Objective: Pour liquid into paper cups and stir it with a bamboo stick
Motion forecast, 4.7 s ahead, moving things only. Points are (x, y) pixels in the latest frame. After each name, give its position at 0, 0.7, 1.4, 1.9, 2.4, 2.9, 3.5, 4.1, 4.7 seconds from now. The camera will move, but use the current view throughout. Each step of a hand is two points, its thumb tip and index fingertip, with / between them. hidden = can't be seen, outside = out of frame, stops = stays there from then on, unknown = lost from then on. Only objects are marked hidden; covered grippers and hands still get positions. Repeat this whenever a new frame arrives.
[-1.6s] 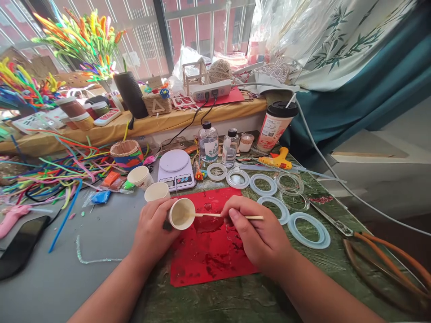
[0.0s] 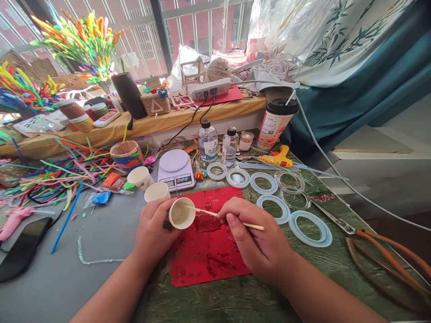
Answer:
bamboo stirring stick: (222, 217) (221, 227) (223, 213) (219, 222) (220, 218) (222, 224) (223, 213) (221, 214) (220, 217)
right hand: (227, 217)/(219, 229) (223, 224)/(223, 234) (241, 205)/(224, 218) (235, 218)/(224, 227) (235, 224)/(225, 234) (240, 220)/(227, 232) (239, 213)/(227, 226) (236, 215)/(224, 227) (237, 216)/(224, 228)

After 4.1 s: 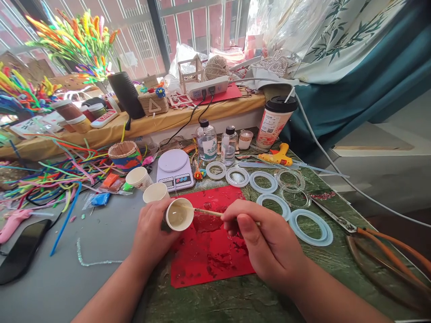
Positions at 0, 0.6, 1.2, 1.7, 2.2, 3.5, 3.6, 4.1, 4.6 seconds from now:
bamboo stirring stick: (220, 214) (219, 218) (217, 227) (216, 220) (214, 221) (220, 219) (221, 217) (221, 215) (219, 213)
right hand: (235, 215)/(223, 228) (235, 216)/(223, 229) (234, 226)/(226, 239) (232, 228)/(221, 234) (234, 229)/(219, 234) (241, 207)/(227, 219) stops

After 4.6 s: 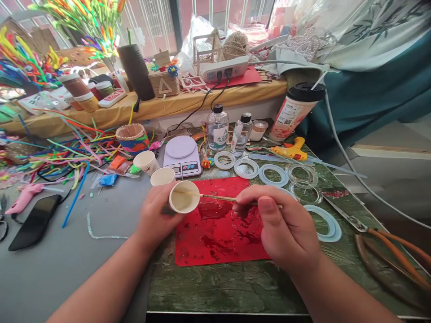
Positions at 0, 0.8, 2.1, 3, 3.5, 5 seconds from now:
white paper cup: (184, 197) (175, 194) (183, 196) stops
bamboo stirring stick: (233, 199) (226, 194) (233, 204) (234, 204) (237, 210) (233, 210)
left hand: (186, 203)/(183, 185) (179, 197)/(173, 179) (182, 199)/(181, 182) (183, 199)/(182, 182) stops
right hand: (258, 197)/(237, 205) (259, 198)/(237, 204) (259, 198)/(240, 208) (260, 195)/(242, 209) (263, 209)/(243, 222) (251, 209)/(241, 219)

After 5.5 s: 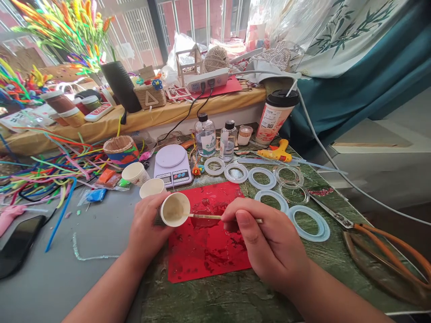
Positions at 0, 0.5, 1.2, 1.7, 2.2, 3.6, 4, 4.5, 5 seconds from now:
white paper cup: (175, 210) (175, 210) (160, 206) (142, 222) (167, 220) stops
bamboo stirring stick: (218, 217) (222, 212) (199, 181) (165, 192) (189, 195) (186, 198) stops
pale blue glittery pipe cleaner: (90, 257) (90, 257) (90, 257) (90, 257) (90, 257) (109, 263) (82, 295) (183, 317) (191, 291)
left hand: (176, 212)/(170, 195) (175, 213)/(169, 196) (175, 216)/(165, 194) (161, 226)/(152, 208) (180, 225)/(171, 204) (97, 266)/(109, 261) (76, 296)/(91, 290) outside outside
right hand: (235, 212)/(223, 225) (243, 205)/(227, 218) (229, 190)/(227, 179) (223, 196)/(234, 207) (224, 193)/(226, 206) (207, 271)/(219, 287) (204, 316)/(196, 289) (197, 308)/(198, 289) (216, 267)/(218, 259)

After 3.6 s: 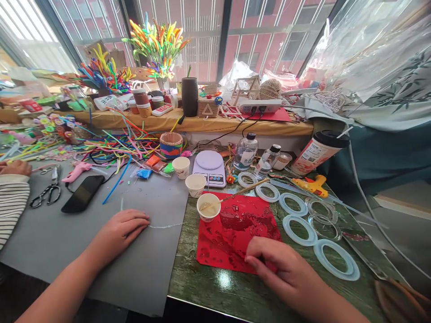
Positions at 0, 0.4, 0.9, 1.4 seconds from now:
pale blue glittery pipe cleaner: (151, 226) (151, 236) (226, 278) (234, 263)
left hand: (143, 225)/(149, 225) (145, 235)/(155, 235) (199, 282)/(205, 285) (192, 287)/(191, 288)
right hand: (247, 253)/(253, 270) (241, 284)/(227, 268) (243, 272)/(235, 265) (264, 248)/(256, 248)

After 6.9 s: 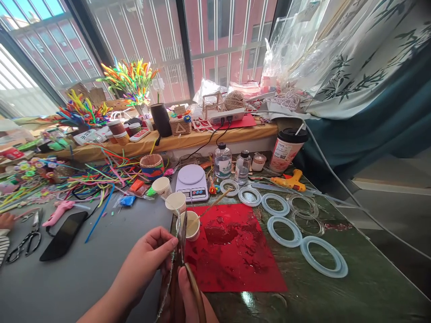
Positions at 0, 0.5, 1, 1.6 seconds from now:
left hand: (183, 236)/(174, 248) (186, 232)/(176, 246) (185, 233)/(176, 248) (184, 237)/(179, 242)
right hand: (181, 265)/(162, 280) (183, 264)/(169, 285) (181, 263)/(170, 273) (183, 259)/(166, 266)

